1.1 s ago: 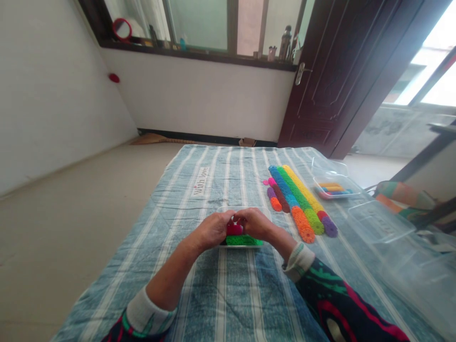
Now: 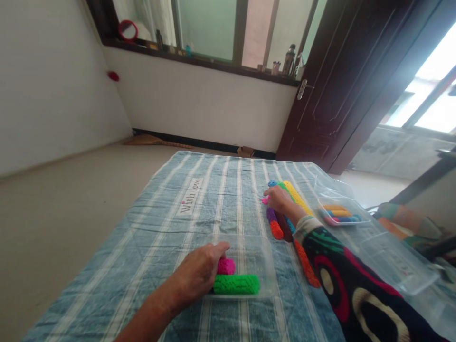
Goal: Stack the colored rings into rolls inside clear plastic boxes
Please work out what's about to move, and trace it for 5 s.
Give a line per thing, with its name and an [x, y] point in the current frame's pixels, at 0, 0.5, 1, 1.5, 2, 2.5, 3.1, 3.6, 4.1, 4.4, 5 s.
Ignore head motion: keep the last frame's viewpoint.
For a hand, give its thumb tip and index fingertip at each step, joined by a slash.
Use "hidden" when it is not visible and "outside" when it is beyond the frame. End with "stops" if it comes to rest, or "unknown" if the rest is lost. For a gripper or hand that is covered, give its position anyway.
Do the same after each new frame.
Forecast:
pink ring: [265, 200] [266, 202] [242, 256] [237, 267] [237, 266] [240, 267] [242, 266] [240, 266] [239, 266] [237, 264] [232, 263]
left hand: [217, 265]/[230, 257] [218, 270]/[231, 263] [219, 267]/[233, 261] [221, 265]/[230, 265] [222, 268]/[231, 266] [221, 267]/[230, 264] [223, 267]/[230, 268] [231, 268]/[230, 276] [231, 267]/[232, 275] [229, 266]/[230, 275] [227, 265]/[228, 275]
right hand: [268, 199]/[264, 199] [269, 203]/[266, 205] [246, 246]/[233, 252] [243, 261]/[231, 269] [246, 266]/[229, 268] [244, 271]/[243, 269] [245, 262]/[245, 263] [245, 263]/[244, 262] [246, 258]/[243, 264] [241, 262]/[235, 263] [234, 267]/[228, 260]

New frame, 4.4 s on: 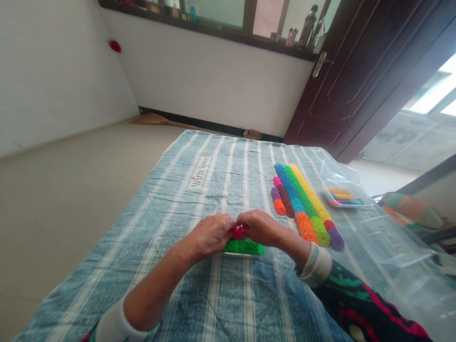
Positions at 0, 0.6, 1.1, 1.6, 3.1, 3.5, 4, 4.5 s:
right hand: [244, 230]/[238, 231] [237, 233]/[232, 228] [236, 231]/[230, 221] [244, 218]/[237, 210] [275, 182]/[270, 178] [275, 182]/[270, 179] stops

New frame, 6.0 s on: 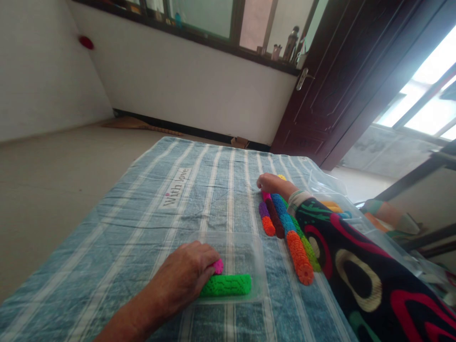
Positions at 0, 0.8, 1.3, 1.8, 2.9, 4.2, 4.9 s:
small stack of pink rings: hidden hidden [261, 191] [235, 264] [224, 265] [226, 263] [230, 266]
left hand: [214, 267]/[214, 277] [215, 266]/[214, 277] [217, 265]/[213, 276] [217, 269]/[216, 277] [213, 271]/[224, 253] [217, 266]/[226, 250] [215, 268]/[225, 247]
right hand: [265, 190]/[260, 190] [265, 188]/[258, 186] [264, 190]/[258, 190] [236, 267]/[232, 277] [231, 264]/[218, 258] [231, 262]/[221, 264] [271, 193]/[265, 193]

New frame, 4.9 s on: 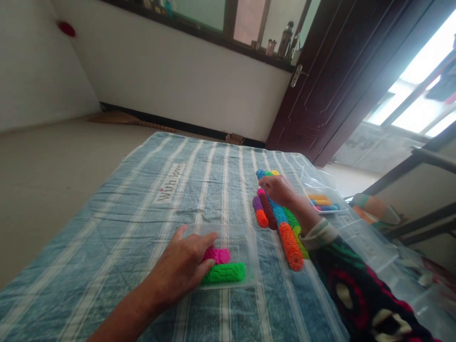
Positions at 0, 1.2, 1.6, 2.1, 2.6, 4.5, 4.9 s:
small stack of pink rings: [261, 192] [261, 192] [259, 192] [258, 191] [258, 192] [227, 259] [229, 259]
left hand: [210, 258]/[219, 240] [180, 216]/[178, 212] [178, 216]/[175, 214] [178, 216]/[177, 214] [178, 217]/[176, 214] [209, 252]/[225, 240] [218, 263]/[232, 246]
right hand: [264, 187]/[259, 188] [267, 194]/[258, 191] [265, 195]/[260, 193] [264, 194]/[259, 193] [262, 192]/[258, 191] [237, 254]/[230, 261] [234, 253]/[225, 260]

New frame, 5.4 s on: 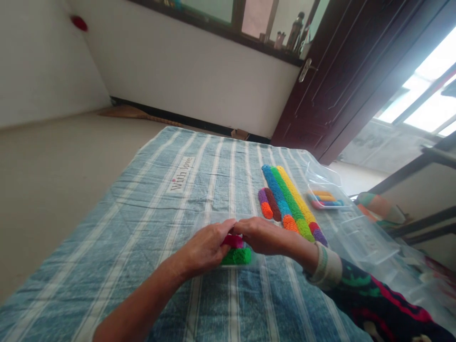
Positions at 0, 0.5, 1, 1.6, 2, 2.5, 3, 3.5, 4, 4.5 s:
pink ring: hidden hidden hidden hidden hidden [263, 181] [248, 240] [241, 241] [240, 240] [237, 239]
left hand: [229, 247]/[243, 229] [232, 252]/[241, 242] [241, 254]/[243, 254] [240, 256]/[241, 256] [239, 255]/[240, 256] [238, 252]/[240, 256] [236, 248]/[244, 245] [232, 247]/[242, 229] [230, 249]/[245, 227] [230, 244]/[240, 224]
right hand: [244, 236]/[234, 241] [266, 186]/[260, 186] [264, 188]/[260, 189] [266, 190]/[262, 192] [267, 189]/[263, 190] [266, 181]/[264, 182] [256, 233]/[251, 245] [250, 240]/[239, 248] [245, 240]/[239, 242] [245, 239]/[235, 235]

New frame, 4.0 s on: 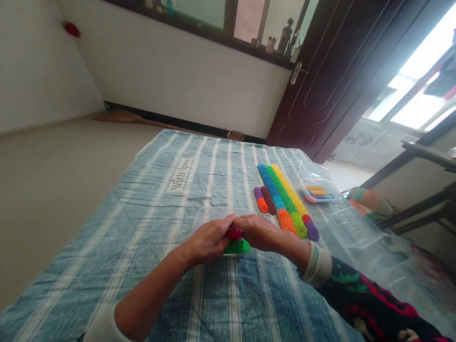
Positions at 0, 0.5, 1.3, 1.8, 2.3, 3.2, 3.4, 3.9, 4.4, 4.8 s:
small stack of orange rings: [262, 205] [262, 205] [262, 205] [262, 205] [262, 205] [262, 205] [262, 203] [263, 207] [267, 202] [246, 229]
left hand: [228, 240]/[241, 220] [228, 236]/[237, 218] [228, 241]/[241, 224] [231, 245]/[244, 230] [234, 243]/[243, 236] [231, 243]/[240, 232] [231, 243]/[240, 231] [232, 244]/[240, 237] [232, 244]/[240, 236] [231, 243]/[244, 234]
right hand: [242, 232]/[237, 234] [243, 231]/[233, 229] [241, 235]/[236, 235] [246, 236]/[236, 236] [245, 230]/[241, 238] [263, 211]/[259, 201] [262, 211]/[259, 200] [265, 208]/[262, 207] [267, 205]/[265, 204] [246, 229]/[238, 231]

